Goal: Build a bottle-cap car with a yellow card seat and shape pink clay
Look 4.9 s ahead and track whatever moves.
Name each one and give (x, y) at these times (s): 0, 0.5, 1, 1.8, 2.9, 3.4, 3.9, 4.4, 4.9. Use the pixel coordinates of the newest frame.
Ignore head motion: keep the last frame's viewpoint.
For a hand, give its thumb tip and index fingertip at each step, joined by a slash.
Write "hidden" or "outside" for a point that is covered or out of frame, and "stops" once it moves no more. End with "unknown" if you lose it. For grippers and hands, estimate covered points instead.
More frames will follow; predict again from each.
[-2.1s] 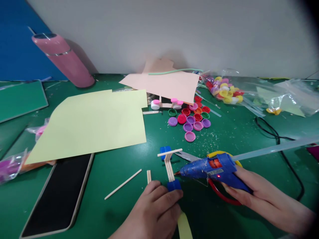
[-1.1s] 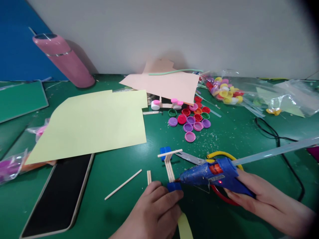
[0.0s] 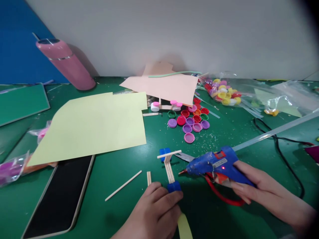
blue hot glue gun: (219, 165) (235, 141) stops
yellow card strip: (184, 227) (158, 201) (165, 173) (169, 166) stops
left hand: (178, 213)/(182, 213) (166, 197)/(174, 200) (171, 184)/(171, 197) (168, 174)/(166, 187) (167, 171)/(163, 185) (171, 193)/(174, 183) (174, 195)/(178, 183) (173, 196)/(176, 186) (172, 198)/(176, 182)
right hand: (231, 182)/(219, 163) (244, 151)/(241, 144) (192, 179)/(185, 172) (169, 163)/(170, 165) (169, 165)/(168, 167) (168, 164)/(168, 167) (170, 164)/(169, 166) (171, 163)/(169, 166) (172, 165)/(171, 169)

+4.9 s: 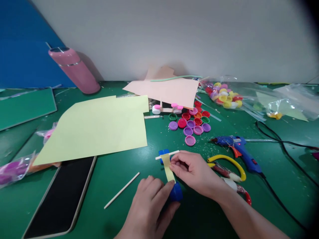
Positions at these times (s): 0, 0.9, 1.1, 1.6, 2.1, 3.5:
yellow card strip: (168, 169) (170, 168) (171, 169) (171, 170) (170, 169) (172, 176)
left hand: (172, 202)/(176, 185) (166, 186)/(172, 172) (166, 182)/(171, 168) (161, 179)/(171, 168) (165, 179)/(172, 167) (172, 196)/(177, 180)
right hand: (172, 167)/(171, 171) (174, 167)/(176, 164) (176, 166)/(177, 164) (187, 186)/(188, 188) (183, 196)/(174, 182) (185, 187)/(175, 188)

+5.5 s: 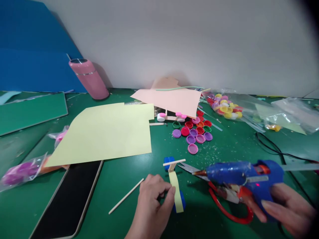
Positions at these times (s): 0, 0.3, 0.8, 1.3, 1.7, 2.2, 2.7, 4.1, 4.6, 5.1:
blue hot glue gun: (248, 178) (221, 180) (212, 177) (212, 178) (213, 177) (213, 173) (219, 175) (213, 180) (220, 181) (218, 181)
left hand: (173, 186)/(169, 204) (173, 187)/(171, 202) (173, 187)/(172, 202) (173, 186)/(173, 200) (173, 187)/(172, 203) (173, 187)/(172, 202) (173, 187)/(172, 201) (172, 187)/(172, 198) (173, 187)/(172, 199) (173, 187)/(171, 201)
right hand: (256, 197)/(246, 197) (227, 200)/(219, 184) (220, 198)/(211, 188) (219, 196)/(209, 182) (221, 196)/(212, 185) (222, 190)/(216, 187) (223, 196)/(214, 183) (219, 197)/(212, 194) (223, 202)/(212, 187) unknown

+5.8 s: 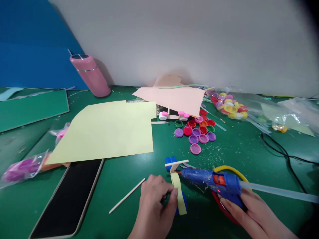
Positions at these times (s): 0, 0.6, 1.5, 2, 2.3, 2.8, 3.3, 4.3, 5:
blue hot glue gun: (220, 183) (240, 183) (231, 183) (223, 182) (221, 181) (228, 182) (221, 181) (243, 182) (240, 183)
right hand: (224, 204)/(216, 191) (236, 202)/(229, 187) (231, 203)/(220, 190) (227, 204)/(216, 190) (226, 202)/(215, 187) (229, 203)/(218, 188) (225, 201)/(215, 188) (239, 202)/(229, 197) (236, 202)/(225, 189)

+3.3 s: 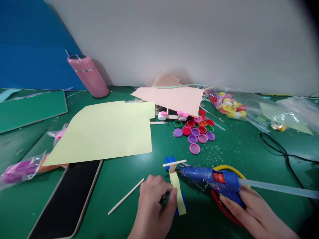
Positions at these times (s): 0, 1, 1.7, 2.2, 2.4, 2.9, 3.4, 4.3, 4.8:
blue hot glue gun: (219, 181) (241, 182) (239, 182) (233, 181) (239, 181) (235, 159) (240, 155) stops
yellow card strip: (178, 193) (178, 193) (178, 193) (178, 193) (178, 193) (178, 193) (179, 192) (175, 180) (175, 178)
left hand: (174, 188)/(174, 200) (175, 189)/(173, 204) (175, 189)/(173, 203) (175, 189)/(173, 202) (175, 189)/(173, 202) (175, 188)/(173, 203) (176, 189)/(174, 204) (170, 185)/(176, 174) (171, 184)/(176, 173)
right hand: (224, 201)/(214, 188) (237, 202)/(228, 196) (235, 201)/(225, 189) (230, 200)/(221, 189) (233, 201)/(224, 191) (236, 178)/(234, 166) (249, 161)/(248, 155) (180, 174)/(182, 167) (176, 171)/(176, 162)

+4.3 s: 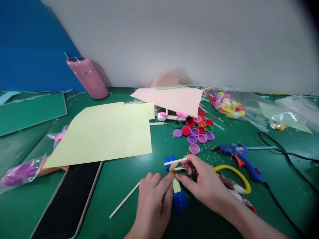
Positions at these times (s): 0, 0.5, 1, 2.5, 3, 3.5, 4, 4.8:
left hand: (170, 186)/(176, 174) (171, 184)/(176, 174) (171, 185)/(176, 174) (174, 168)/(175, 160) (176, 168)/(176, 168) (172, 169)/(170, 159) (173, 164)/(175, 168) (173, 163)/(171, 166)
right hand: (180, 174)/(182, 168) (176, 171)/(176, 162) (182, 166)/(174, 169) (180, 171)/(172, 155) stops

